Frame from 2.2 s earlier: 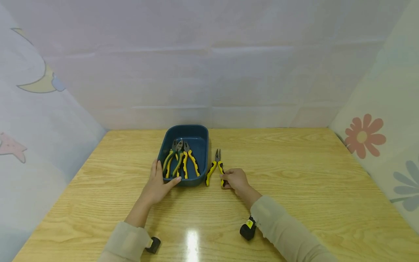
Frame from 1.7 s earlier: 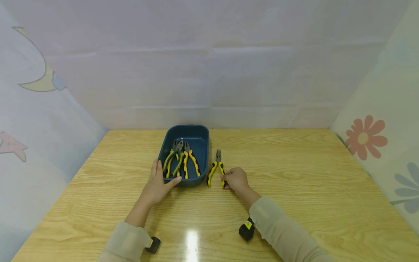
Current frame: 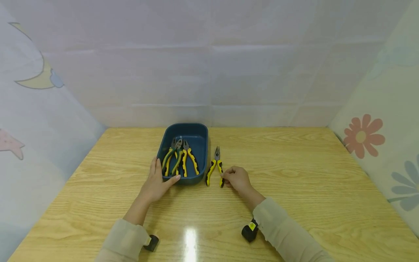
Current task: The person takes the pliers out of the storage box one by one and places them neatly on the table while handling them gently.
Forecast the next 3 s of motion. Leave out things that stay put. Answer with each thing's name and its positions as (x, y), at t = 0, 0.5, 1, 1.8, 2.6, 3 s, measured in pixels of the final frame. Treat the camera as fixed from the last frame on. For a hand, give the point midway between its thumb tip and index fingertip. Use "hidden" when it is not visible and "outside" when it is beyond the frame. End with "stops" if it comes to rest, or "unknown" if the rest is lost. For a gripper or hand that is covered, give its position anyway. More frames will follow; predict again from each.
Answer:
right hand: (227, 175) (226, 173) (222, 169) (211, 166) (198, 165) (196, 163)

